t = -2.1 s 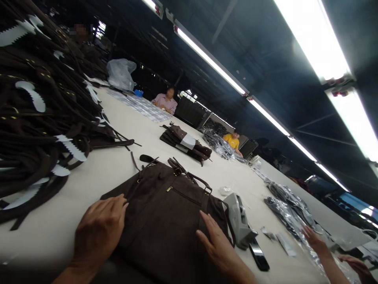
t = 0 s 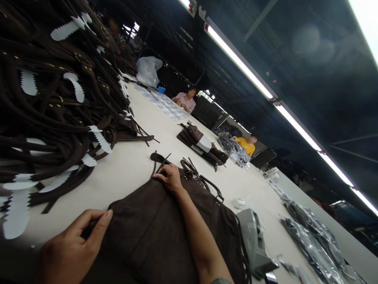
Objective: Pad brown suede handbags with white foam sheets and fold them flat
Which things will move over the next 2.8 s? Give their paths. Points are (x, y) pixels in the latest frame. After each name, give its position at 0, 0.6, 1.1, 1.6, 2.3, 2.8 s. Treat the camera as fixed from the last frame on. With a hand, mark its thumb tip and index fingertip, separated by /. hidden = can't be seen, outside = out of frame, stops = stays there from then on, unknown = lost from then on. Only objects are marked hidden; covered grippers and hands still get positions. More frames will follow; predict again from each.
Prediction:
brown suede handbag: (165, 235) (170, 233) (166, 228) (168, 228) (168, 232) (169, 231)
right hand: (153, 175)/(159, 175) (150, 171)/(158, 171) (166, 165)/(166, 166) (160, 174)/(162, 171) (155, 177)/(157, 169) (162, 174)/(162, 171)

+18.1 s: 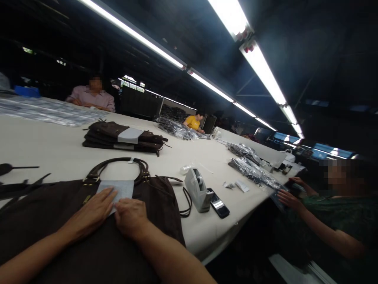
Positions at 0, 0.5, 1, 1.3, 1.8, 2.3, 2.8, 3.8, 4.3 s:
brown suede handbag: (89, 233) (104, 221) (109, 217) (109, 219) (70, 252) stops
white foam sheet: (116, 193) (120, 196) (117, 195) (120, 194) (119, 200) (117, 201) (115, 204) (89, 264) (97, 252)
left hand: (111, 203)/(115, 193) (112, 205)/(121, 195) (113, 207)/(121, 196) (114, 205)/(123, 195) (117, 211)/(121, 195) (119, 212)/(124, 200) (115, 202)/(120, 202) (118, 201)/(118, 205) (114, 195)/(110, 208)
right hand: (114, 213)/(115, 210) (138, 185)/(138, 184) (124, 184)/(134, 182) (134, 181)/(136, 179) (130, 192)/(132, 194) (112, 231)/(116, 236) outside (91, 256)/(101, 254) (120, 226)/(130, 236)

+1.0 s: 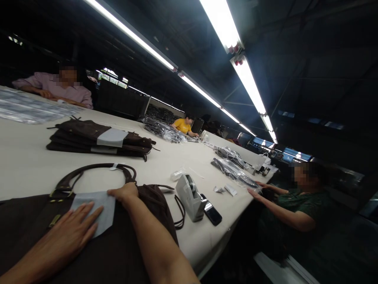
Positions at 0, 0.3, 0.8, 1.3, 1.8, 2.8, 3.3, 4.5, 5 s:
brown suede handbag: (89, 241) (90, 243) outside stops
white foam sheet: (97, 210) (101, 208) (101, 216) (99, 219) (98, 223) outside outside outside (63, 280)
left hand: (91, 226)/(102, 210) (94, 223)/(105, 209) (99, 231)/(103, 210) (102, 233)/(107, 216) (98, 221)/(103, 219) (101, 219)/(99, 223) (97, 212)/(90, 229) (84, 218)/(78, 222) (81, 213)/(76, 220)
right hand: (107, 196)/(119, 192) (120, 192)/(121, 190) (115, 205)/(117, 207) (101, 264)/(104, 268) outside outside (105, 252)/(118, 262) outside (101, 244)/(110, 223)

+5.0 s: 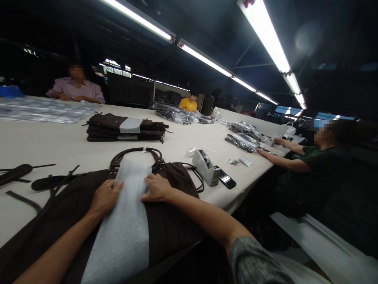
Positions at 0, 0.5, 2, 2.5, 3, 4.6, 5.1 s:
white foam sheet: (124, 217) (123, 217) (125, 226) (123, 229) (126, 231) hidden hidden
left hand: (122, 180)/(121, 185) (123, 177)/(123, 181) (129, 177)/(124, 181) (126, 174)/(122, 179) (140, 195)/(141, 184) unknown
right hand: (141, 199)/(144, 186) (147, 186)/(146, 186) (144, 185)/(140, 189) (140, 201)/(135, 200) (143, 203)/(135, 205) (212, 163)/(214, 166) (221, 170)/(222, 175)

